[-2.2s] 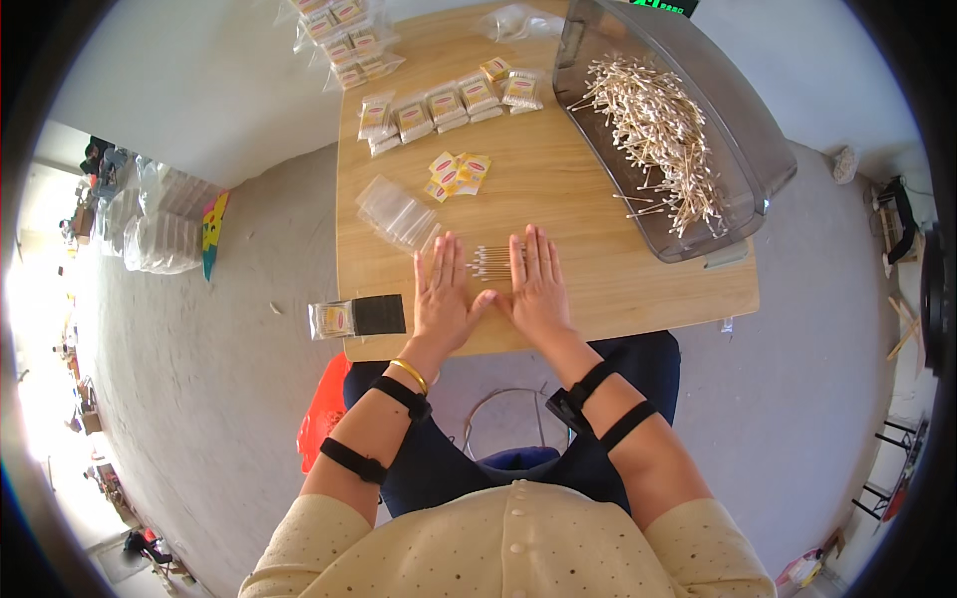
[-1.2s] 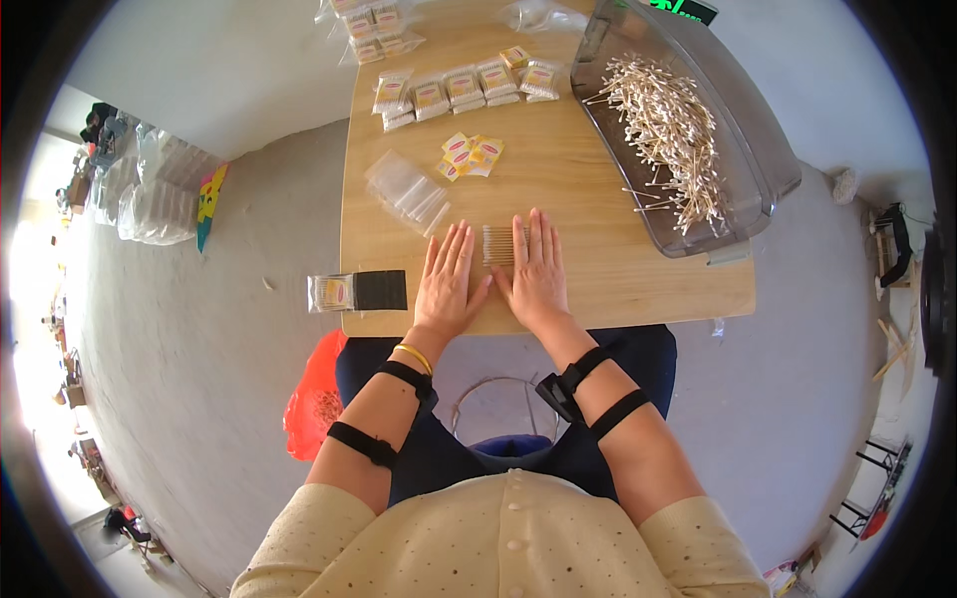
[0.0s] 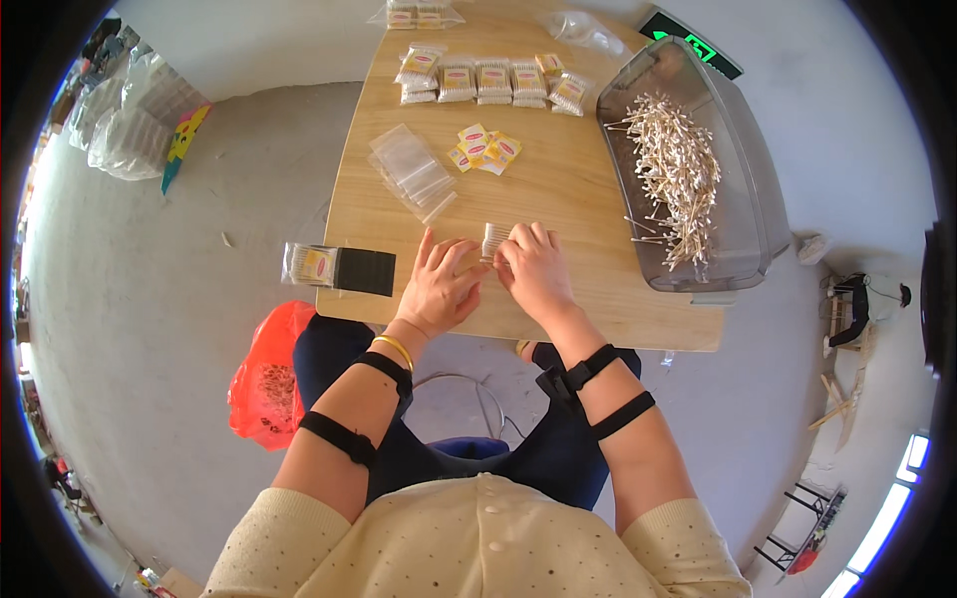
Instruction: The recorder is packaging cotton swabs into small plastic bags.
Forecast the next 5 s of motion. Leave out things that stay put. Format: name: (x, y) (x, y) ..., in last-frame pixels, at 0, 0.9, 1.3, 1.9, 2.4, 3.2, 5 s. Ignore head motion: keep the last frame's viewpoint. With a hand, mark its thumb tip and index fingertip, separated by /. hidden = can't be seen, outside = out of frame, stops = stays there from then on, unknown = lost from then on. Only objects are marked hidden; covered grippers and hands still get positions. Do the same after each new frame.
single cotton swab: (490, 265) (488, 361) (427, 391) hidden hidden hidden hidden
left hand: (473, 286)/(488, 269) (470, 359)/(468, 354) (392, 398)/(385, 391) (290, 362)/(288, 350) (461, 251)/(457, 246) (457, 262)/(452, 254) (458, 263)/(453, 255)
right hand: (503, 260)/(506, 260) (496, 374)/(500, 372) (480, 416)/(483, 380) (532, 349)/(533, 338) (519, 286)/(521, 272) (503, 271)/(504, 256) (513, 249)/(511, 237)

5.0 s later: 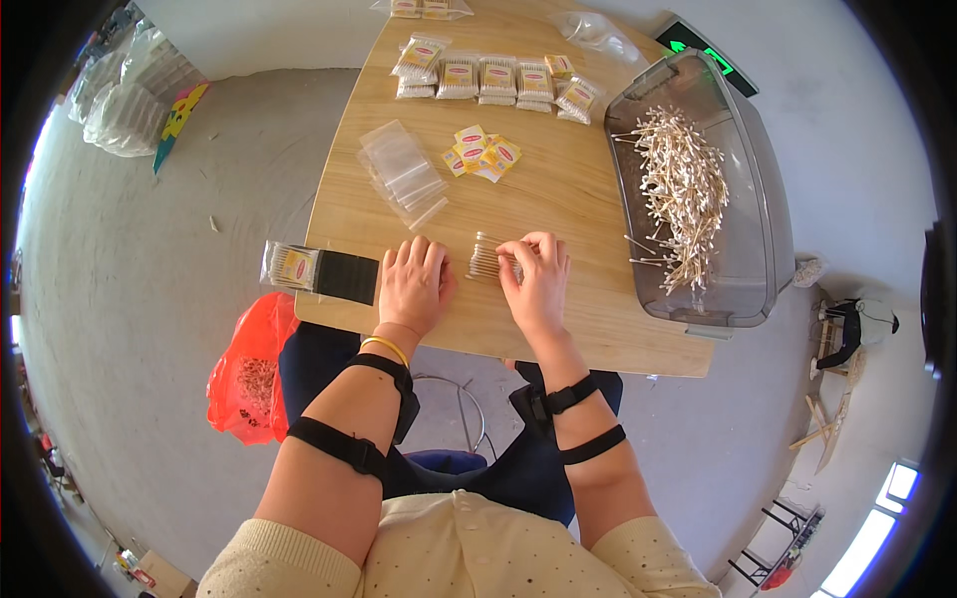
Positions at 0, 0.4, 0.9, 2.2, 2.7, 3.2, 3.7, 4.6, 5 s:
left hand: (445, 271)/(441, 263) (447, 270)/(444, 261) (442, 266)/(439, 258) (454, 276)/(451, 242) (496, 282)/(498, 234) (489, 286)/(460, 224) (494, 283)/(463, 224) unknown
right hand: (504, 260)/(503, 248) (521, 261)/(510, 245) (635, 268)/(639, 259) (495, 296)/(526, 246) (504, 300)/(534, 254) (474, 287)/(514, 241) (475, 280)/(500, 238) unknown

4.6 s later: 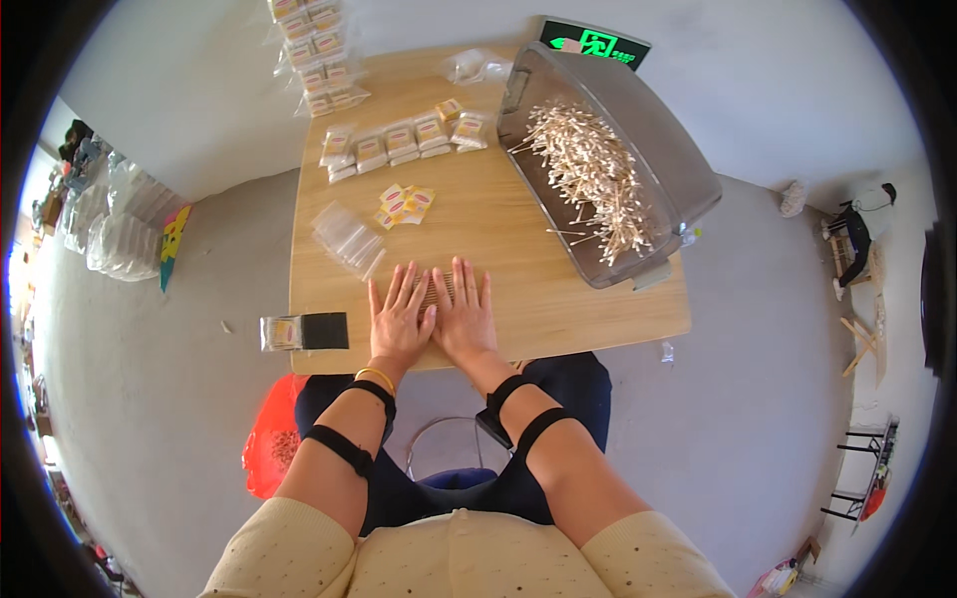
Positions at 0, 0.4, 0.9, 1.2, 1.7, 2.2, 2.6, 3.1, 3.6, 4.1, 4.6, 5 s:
row of cotton swabs: (434, 292) (432, 292) (440, 291) (445, 289) (439, 291) (443, 292) (384, 314) (339, 324) (328, 325) (316, 329) (309, 330) (296, 333)

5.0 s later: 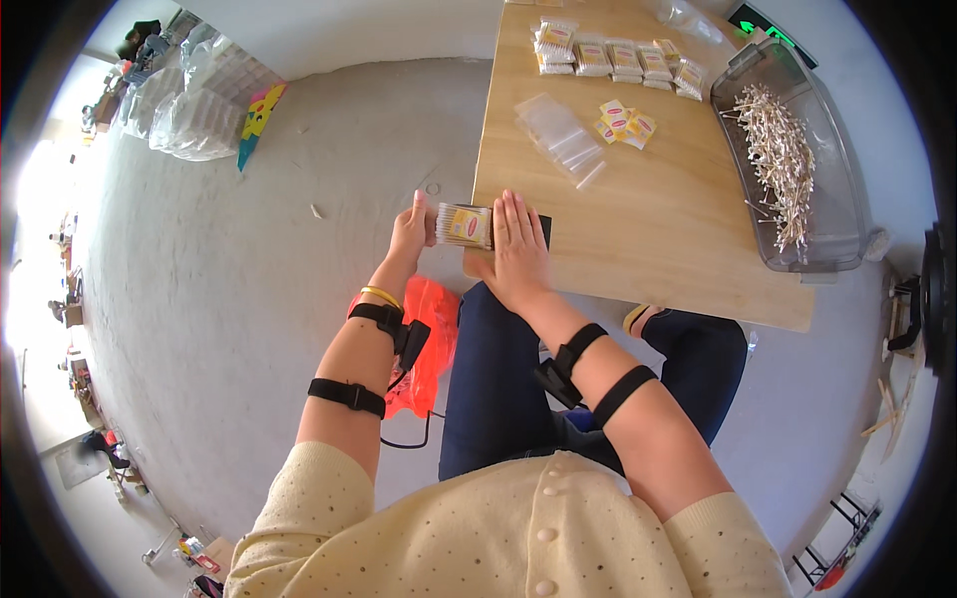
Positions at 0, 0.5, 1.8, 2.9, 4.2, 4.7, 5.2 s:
small bunch of cotton swabs: hidden hidden (700, 195) (639, 221) stops
left hand: (428, 190)/(441, 220) (452, 198)/(458, 219) (621, 231)/(627, 200) (627, 236)/(645, 207) stops
right hand: (474, 258)/(510, 199) (567, 269)/(598, 217) (701, 202)/(704, 199) (678, 199)/(698, 198) (764, 224)/(763, 214) (743, 200)/(745, 197) (740, 182)/(743, 180)

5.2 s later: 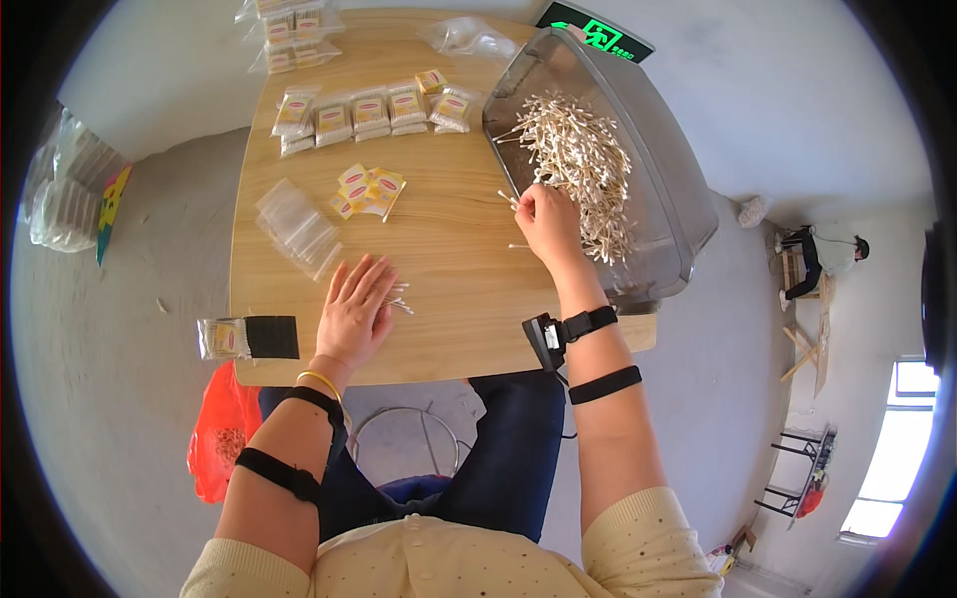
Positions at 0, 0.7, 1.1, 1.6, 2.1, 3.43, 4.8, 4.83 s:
right hand: (519, 209)/(522, 205) (420, 249)/(424, 247) (416, 246)/(418, 234) (520, 260)/(523, 256) (439, 246)/(441, 247) (400, 256)/(402, 254) (407, 239)/(408, 235) (406, 246)/(406, 243)

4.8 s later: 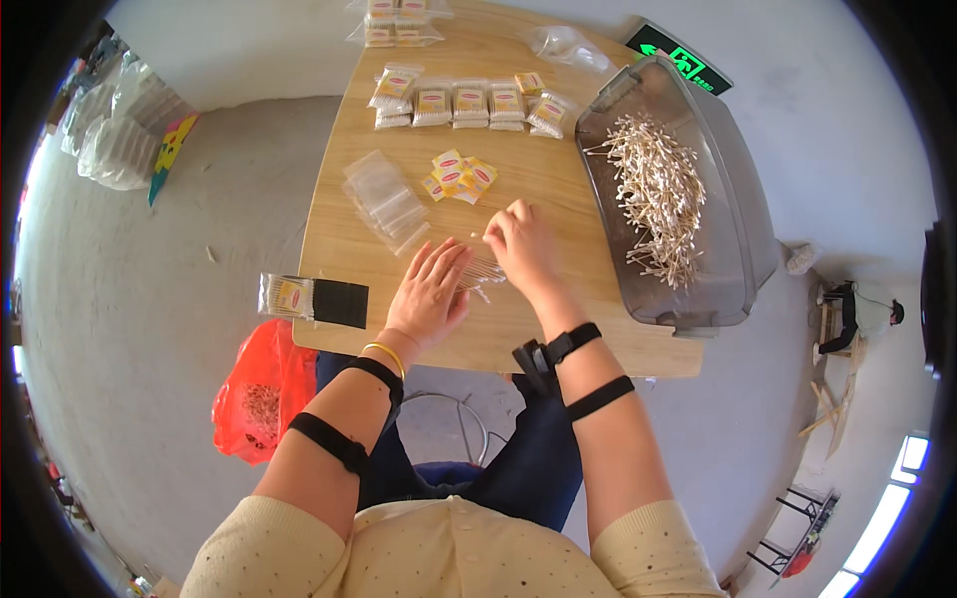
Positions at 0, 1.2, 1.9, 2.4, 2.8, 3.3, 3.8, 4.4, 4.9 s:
left hand: (463, 293)/(471, 249) (482, 310)/(495, 254) (445, 309)/(434, 247) (473, 312)/(463, 252) unknown
right hand: (492, 237)/(494, 234) (521, 278)/(528, 264) (459, 323)/(506, 274) (457, 311)/(503, 267) (479, 319)/(525, 276) (463, 321)/(508, 273) (455, 309)/(492, 266) (452, 313)/(490, 268) (473, 319)/(476, 291)

